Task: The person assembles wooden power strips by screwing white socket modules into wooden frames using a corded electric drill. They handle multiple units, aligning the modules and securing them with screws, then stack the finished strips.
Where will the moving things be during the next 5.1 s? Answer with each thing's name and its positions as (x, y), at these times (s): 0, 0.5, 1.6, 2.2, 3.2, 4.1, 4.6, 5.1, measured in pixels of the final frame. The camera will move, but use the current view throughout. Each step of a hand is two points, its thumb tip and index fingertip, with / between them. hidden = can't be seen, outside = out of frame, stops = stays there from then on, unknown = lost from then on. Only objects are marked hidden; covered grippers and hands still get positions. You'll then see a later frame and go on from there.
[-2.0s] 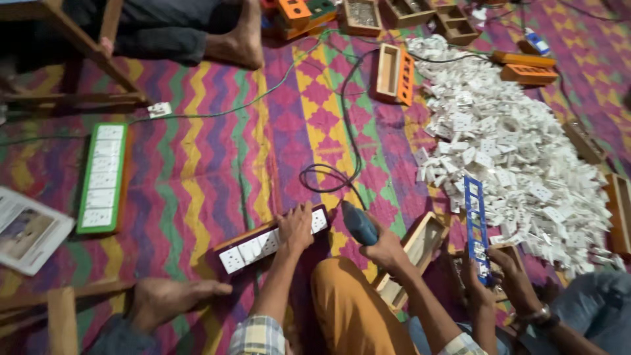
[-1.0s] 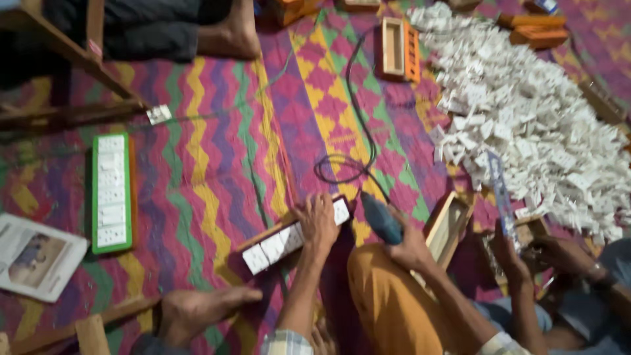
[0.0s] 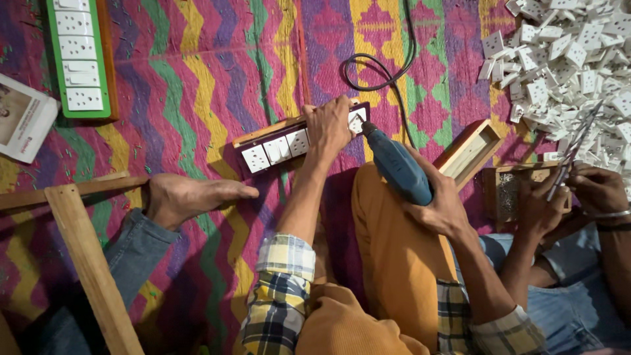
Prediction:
blue corded electric drill: (398, 168) (407, 156) (388, 156) (374, 162) (358, 169) (330, 186) (326, 189) (314, 190)
left hand: (351, 125)/(345, 104) (347, 116)/(344, 102) (348, 129)/(328, 108) (334, 128)/(320, 114) (310, 122)/(302, 119) (280, 123)/(280, 127) (283, 156)/(269, 128) (265, 139)/(262, 132)
right hand: (406, 206)/(406, 145) (412, 194)/(410, 155) (402, 194)/(395, 139) (392, 201)/(377, 140) (378, 207)/(361, 144) (352, 219)/(333, 156) (352, 221)/(326, 159) (342, 226)/(319, 160)

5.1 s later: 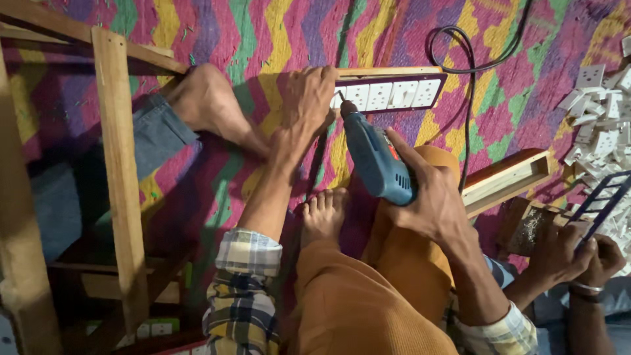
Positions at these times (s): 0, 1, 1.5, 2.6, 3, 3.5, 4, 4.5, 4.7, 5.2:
blue corded electric drill: (377, 158) (357, 162) (342, 161) (538, 179) (435, 159) (404, 127) (407, 124) (408, 129) (417, 131) (416, 135)
maroon panel with white sockets: (370, 97) (370, 95) (369, 95) (414, 58) (444, 61) (439, 53) (441, 51) (442, 51) (439, 44) (411, 49)
left hand: (329, 84)/(330, 75) (326, 104)/(322, 73) (306, 93)/(312, 75) (453, 3)/outside (478, 24)/(491, 1) (477, 8)/outside (480, 8)/outside (479, 5)/outside (462, 10)/outside (411, 16)/(392, 0)
right hand: (391, 206)/(394, 129) (375, 206)/(373, 131) (362, 203)/(357, 129) (502, 228)/(576, 168) (469, 211)/(511, 183) (595, 212)/(608, 213) outside/(618, 218) (423, 156)/(421, 128) (435, 163)/(438, 134) (435, 159)/(441, 132)

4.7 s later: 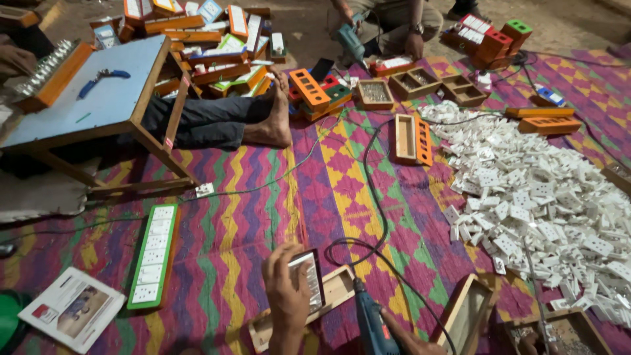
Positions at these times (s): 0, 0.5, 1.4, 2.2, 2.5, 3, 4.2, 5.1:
blue corded electric drill: (373, 321) (376, 324) (375, 334) (376, 335) (376, 334) (375, 336) (376, 334) (378, 331)
left hand: (308, 260)/(298, 246) (288, 274)/(277, 270) (292, 291)/(285, 286) (293, 289)/(286, 284) (288, 288)/(282, 281) stops
right hand: (408, 340)/(386, 316) (407, 336)/(389, 312) outside/(381, 308) outside/(381, 306) outside/(380, 309) outside/(379, 308) outside/(380, 307) outside/(384, 304)

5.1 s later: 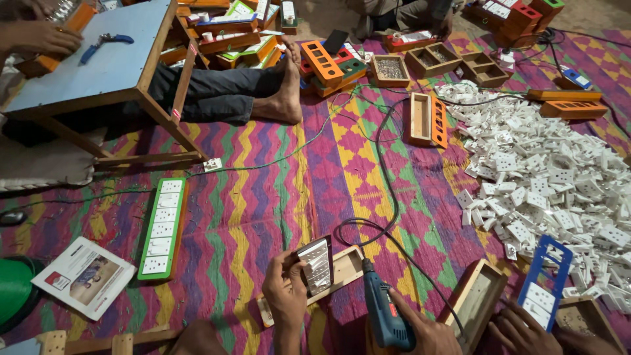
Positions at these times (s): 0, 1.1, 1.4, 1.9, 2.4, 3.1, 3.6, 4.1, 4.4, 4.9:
blue corded electric drill: (385, 310) (374, 345) (372, 349) (374, 345) (370, 346) (366, 347) (357, 346) (357, 348) (359, 350) (416, 312)
left hand: (300, 261)/(293, 254) (301, 261)/(295, 257) (296, 265)/(294, 260) (302, 263)/(297, 259) (300, 264)/(297, 262) (299, 266)/(297, 264) (297, 266)/(294, 263) (296, 266)/(293, 262) (295, 267)/(292, 265) (289, 268)/(286, 265)
right hand: (393, 348)/(393, 284) outside/(387, 313) outside/(382, 315) outside/(382, 314) outside/(379, 317) outside/(373, 319) outside/(372, 321) outside/(370, 321) outside/(373, 329) outside/(406, 335)

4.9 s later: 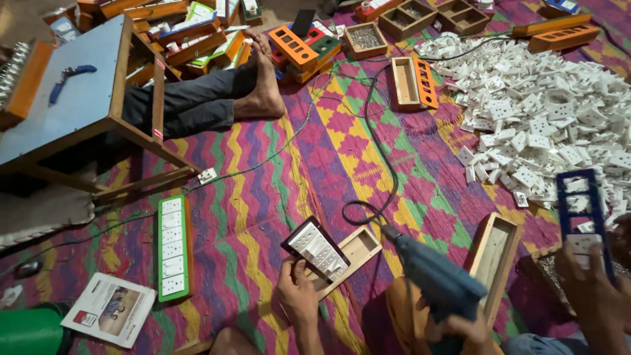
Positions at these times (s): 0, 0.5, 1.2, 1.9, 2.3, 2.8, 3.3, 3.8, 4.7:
blue corded electric drill: (436, 276) (445, 269) (447, 270) (449, 270) (449, 270) (450, 270) (451, 268) (449, 266) (449, 261)
left hand: (301, 259)/(297, 257) (306, 258)/(301, 257) (308, 258)/(304, 259) (308, 257)/(304, 256) (308, 257)/(306, 256) (308, 257)/(305, 255) (308, 256)/(304, 251) stops
right hand: (446, 328)/(430, 300) (454, 299)/(437, 279) (594, 267)/(582, 245) (610, 262)/(611, 247) (604, 263)/(596, 243) (608, 266)/(593, 244) (589, 248)/(578, 234) (585, 241)/(574, 234) (587, 238)/(585, 226)

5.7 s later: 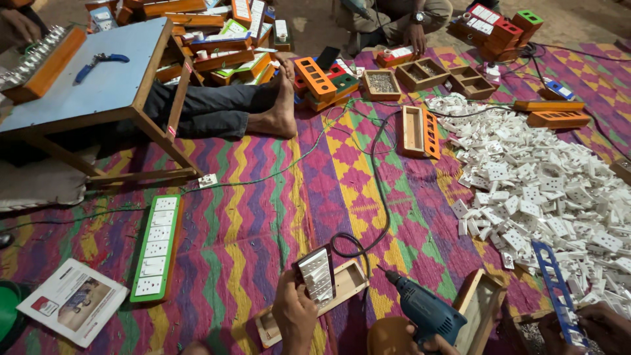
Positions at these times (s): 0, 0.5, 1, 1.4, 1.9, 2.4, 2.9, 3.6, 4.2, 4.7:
right hand: (565, 308)/(562, 299) (566, 312)/(562, 303) (457, 334)/(438, 316) (431, 343)/(412, 317) (431, 344)/(415, 316) (432, 345)/(416, 319) stops

